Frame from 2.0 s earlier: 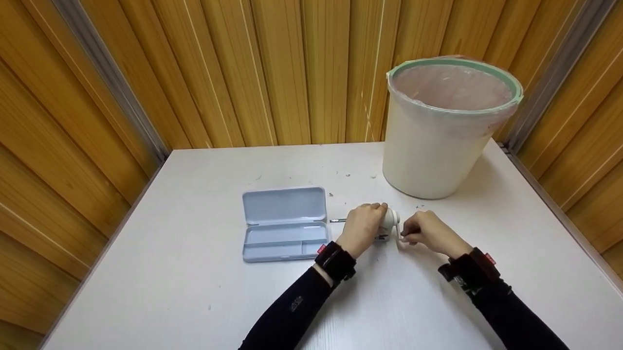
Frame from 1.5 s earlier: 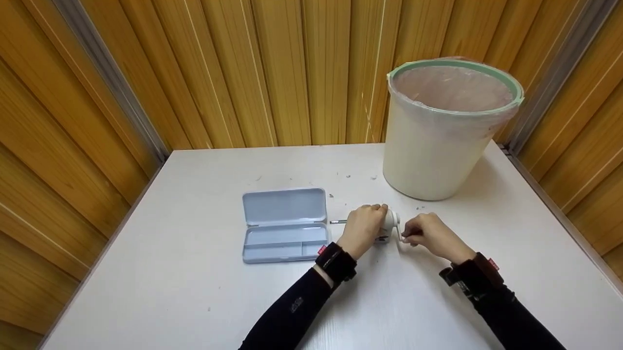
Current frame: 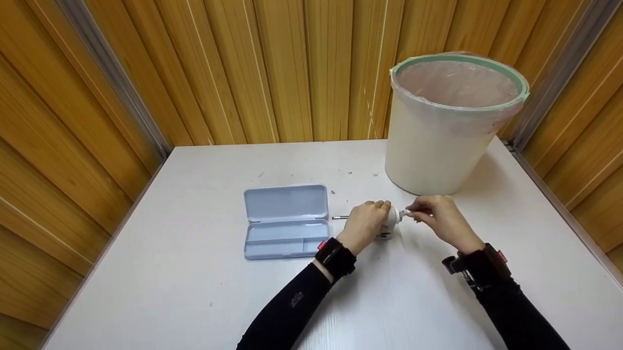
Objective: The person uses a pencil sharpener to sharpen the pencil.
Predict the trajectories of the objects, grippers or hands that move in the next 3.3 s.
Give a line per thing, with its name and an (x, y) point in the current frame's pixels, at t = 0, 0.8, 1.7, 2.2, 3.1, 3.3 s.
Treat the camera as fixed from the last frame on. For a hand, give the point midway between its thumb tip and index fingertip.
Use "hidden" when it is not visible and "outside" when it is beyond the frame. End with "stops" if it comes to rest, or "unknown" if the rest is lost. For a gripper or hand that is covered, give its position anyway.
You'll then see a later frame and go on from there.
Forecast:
right hand: (413, 217) (408, 201) (402, 204) (402, 207) (404, 218) (404, 220)

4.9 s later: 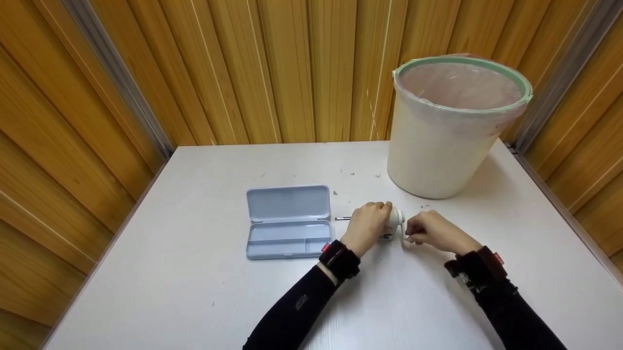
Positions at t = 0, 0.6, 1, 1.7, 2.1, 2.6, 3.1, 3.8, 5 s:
white pencil sharpener crank handle: (403, 230) (402, 230) (403, 230) (404, 229) (405, 228) (406, 223) (406, 213) (404, 205) (400, 203)
right hand: (414, 244) (415, 244) (416, 242) (416, 241) (416, 239) (416, 231) (417, 219) (413, 205) (408, 203)

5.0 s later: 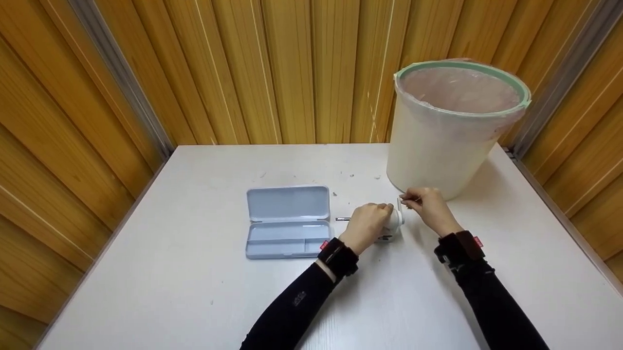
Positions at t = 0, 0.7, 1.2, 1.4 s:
right hand: (407, 205) (405, 217) (406, 223) (407, 224)

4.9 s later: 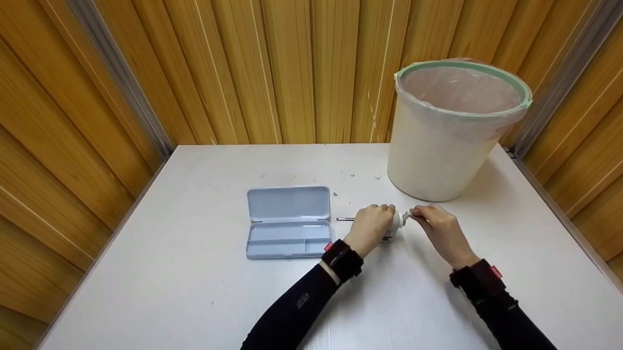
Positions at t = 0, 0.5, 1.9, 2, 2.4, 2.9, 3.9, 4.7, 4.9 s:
right hand: (417, 220) (412, 207) (405, 219) (406, 220) (410, 226) (410, 237) (419, 236) (414, 210) (411, 205)

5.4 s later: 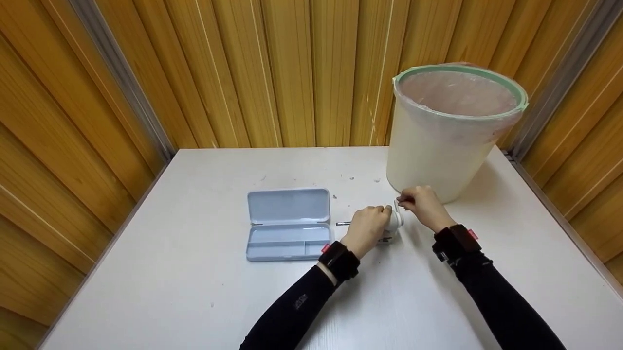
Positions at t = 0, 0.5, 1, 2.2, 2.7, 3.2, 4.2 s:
white pencil sharpener crank handle: (397, 207) (397, 211) (403, 217) (402, 233) (405, 229) (403, 214) (396, 206)
right hand: (405, 207) (402, 217) (406, 232) (413, 245) (415, 238) (412, 216) (404, 207)

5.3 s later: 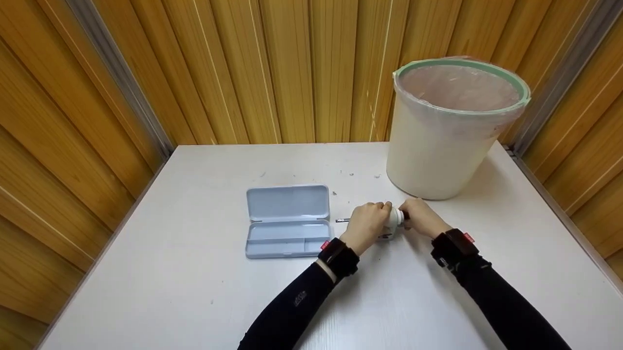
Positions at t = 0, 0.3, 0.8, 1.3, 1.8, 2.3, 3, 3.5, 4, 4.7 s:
white pencil sharpener crank handle: (402, 214) (403, 221) (401, 229) (404, 228) (405, 222) (404, 215) (400, 202) (397, 205) (399, 209) (403, 216)
right hand: (406, 228) (407, 234) (412, 242) (414, 240) (415, 233) (415, 220) (408, 203) (403, 205) (403, 219) (407, 231)

